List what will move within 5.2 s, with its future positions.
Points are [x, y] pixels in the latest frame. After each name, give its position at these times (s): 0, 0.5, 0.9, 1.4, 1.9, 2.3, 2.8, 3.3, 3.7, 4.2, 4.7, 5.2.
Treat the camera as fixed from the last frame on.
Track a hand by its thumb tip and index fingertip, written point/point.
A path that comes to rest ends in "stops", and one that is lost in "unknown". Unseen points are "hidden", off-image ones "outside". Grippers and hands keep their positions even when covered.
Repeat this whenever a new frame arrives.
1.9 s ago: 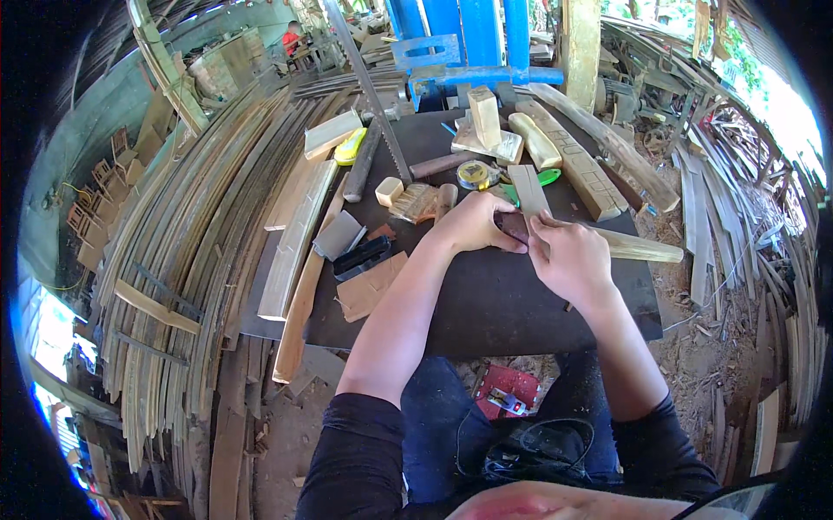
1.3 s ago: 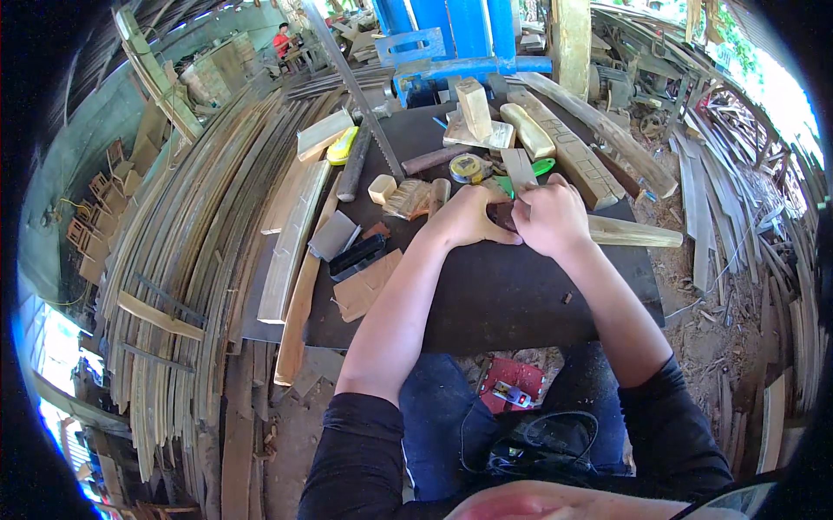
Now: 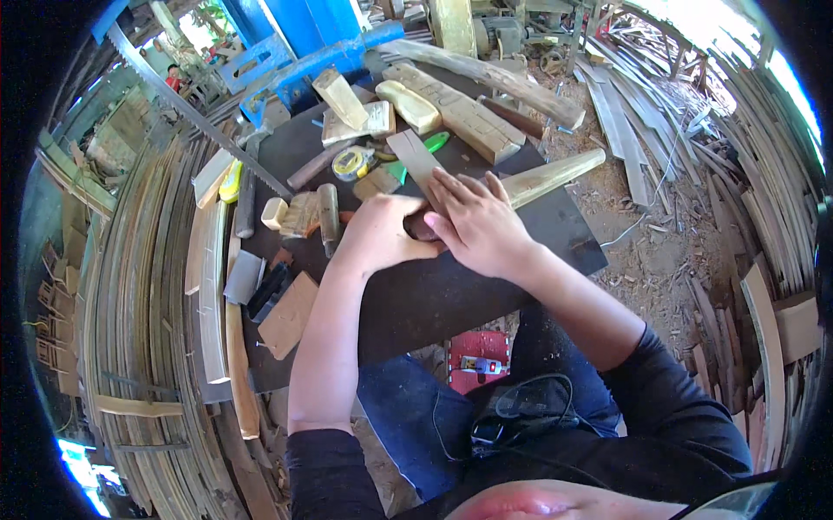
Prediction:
flat wooden sanding stick: [427, 173] [439, 189] [446, 207] [467, 237] [504, 256] [519, 260] [514, 250] [514, 250] [483, 228] [492, 231] [529, 252] [469, 214]
tapered wooden leg with dark end: [521, 187] [519, 198] [508, 196] [498, 198] [502, 197] [503, 198] [502, 197] [501, 197] [500, 195] [505, 196] [507, 199] [502, 193]
left hand: [434, 247]/[421, 223] [435, 250]/[427, 213] [434, 264]/[407, 224] [440, 269]/[412, 236] [444, 267]/[413, 218] [444, 264]/[428, 222] [444, 263]/[428, 223] [446, 265]/[426, 228] [447, 264]/[417, 235] [455, 263]/[427, 234] [461, 264]/[432, 235] [461, 260]/[434, 233]
right hand: [433, 218]/[439, 183] [459, 254]/[457, 211] [461, 266]/[463, 231] [499, 299]/[488, 260] [547, 319]/[531, 280] [570, 325]/[551, 294] [564, 314]/[546, 284] [561, 314]/[544, 286] [526, 294]/[509, 262] [541, 289]/[521, 257] [579, 312]/[556, 278] [517, 270]/[494, 238]

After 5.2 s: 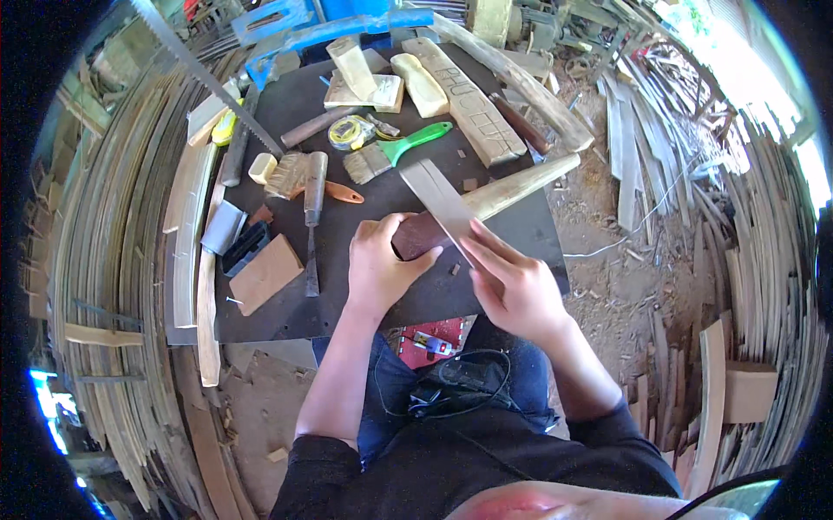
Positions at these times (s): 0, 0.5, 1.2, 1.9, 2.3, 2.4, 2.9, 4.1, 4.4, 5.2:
flat wooden sanding stick: [452, 214] [433, 186] [445, 197] [438, 196] [430, 173] [431, 175] [442, 197] [430, 173] [456, 210] [452, 178]
right hand: [484, 277]/[470, 243] [457, 244]/[445, 212] [479, 239]/[491, 209] [477, 256]/[469, 212] [458, 238]/[454, 175] [460, 229]/[453, 167] [477, 269]/[467, 201] [456, 218]/[443, 162] [492, 277]/[479, 207] [483, 221]/[475, 173]

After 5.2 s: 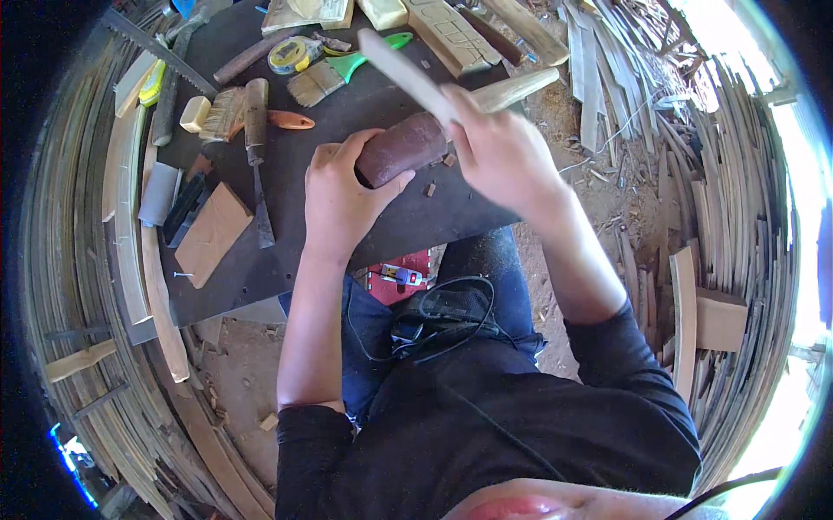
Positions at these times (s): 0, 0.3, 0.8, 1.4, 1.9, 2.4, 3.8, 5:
flat wooden sanding stick: [420, 88] [425, 150] [397, 116] [405, 145] [466, 203] [406, 133] [453, 170] [353, 94]
tapered wooden leg with dark end: [476, 104] [464, 113] [464, 109] [460, 112] [461, 114] [469, 109] [468, 112] [477, 105]
right hand: [459, 134]/[448, 82] [478, 232]/[459, 171] [416, 210]/[416, 129] [451, 243]/[434, 165] [516, 295]/[490, 223] [442, 218]/[433, 144] [471, 232]/[464, 169] [346, 111]/[339, 63]

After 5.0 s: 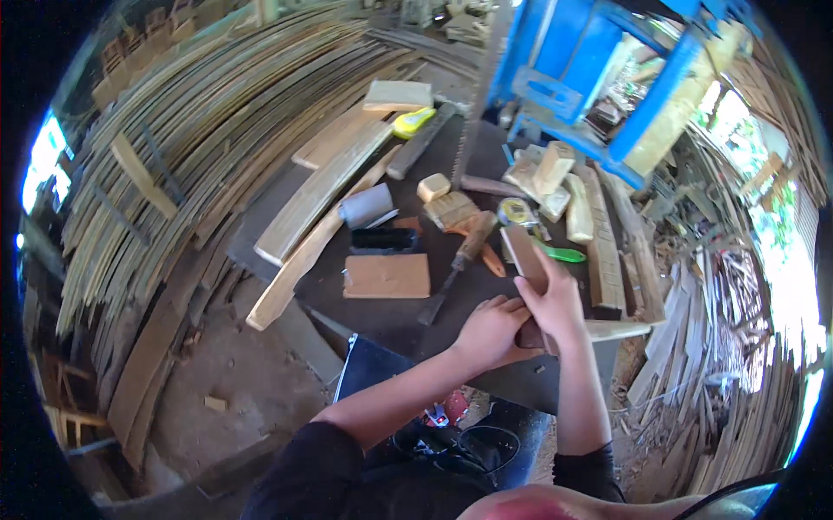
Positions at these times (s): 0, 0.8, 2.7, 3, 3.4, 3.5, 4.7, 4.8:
flat wooden sanding stick: [531, 273] [522, 256] [597, 275] [619, 287] [624, 293] [634, 301] [621, 360] [619, 363]
tapered wooden leg with dark end: [595, 330] [592, 327] [608, 329] [580, 329] [575, 331] [579, 329] [585, 328] [587, 329]
left hand: [531, 351]/[528, 313] [527, 351]/[526, 317] [515, 349]/[508, 308] [525, 351]/[519, 316] stops
right hand: [520, 281]/[537, 245] [514, 265]/[529, 239] [565, 283]/[598, 255] [593, 276]/[625, 250] [589, 295]/[622, 263] [607, 294]/[630, 279] [601, 349]/[587, 350] [597, 350]/[584, 356]

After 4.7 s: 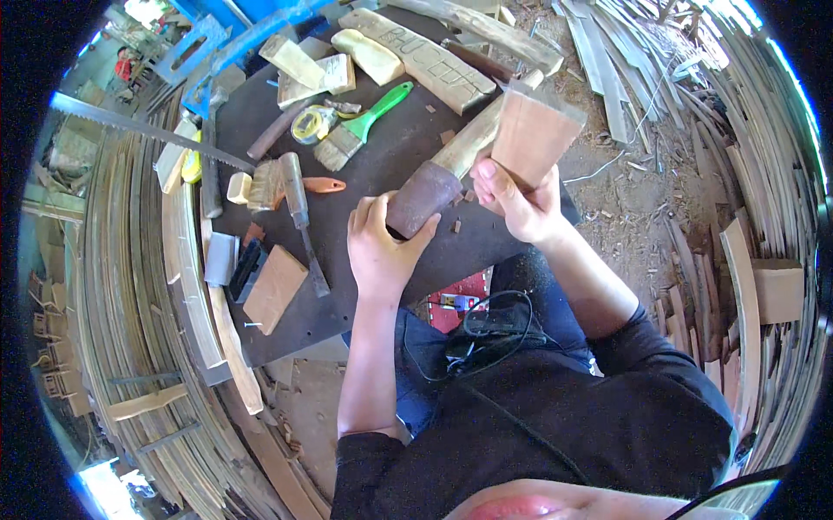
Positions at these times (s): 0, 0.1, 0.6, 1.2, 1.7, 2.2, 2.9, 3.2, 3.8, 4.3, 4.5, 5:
flat wooden sanding stick: [525, 153] [530, 155] [516, 163] [535, 146] [536, 144] [527, 153] [539, 155] [545, 155] [511, 165] [486, 209] [452, 188] [441, 184]
left hand: [431, 218]/[396, 198] [431, 219]/[395, 195] [385, 215]/[359, 197] [500, 298]/[664, 213] [164, 383]/[61, 405] [127, 386]/[59, 379] [110, 325]/[60, 317] [248, 328]/[193, 332] [445, 235]/[401, 195] [439, 225]/[402, 191] stops
right hand: [483, 166]/[475, 176] [486, 167]/[484, 180] [480, 179]/[482, 188] [490, 169]/[491, 180] [495, 163]/[494, 178] [493, 184]/[493, 171] [498, 178]/[497, 176] [500, 178]/[500, 172] [487, 193]/[479, 184] [531, 247]/[501, 199] [496, 224]/[460, 179] [478, 228]/[436, 161]

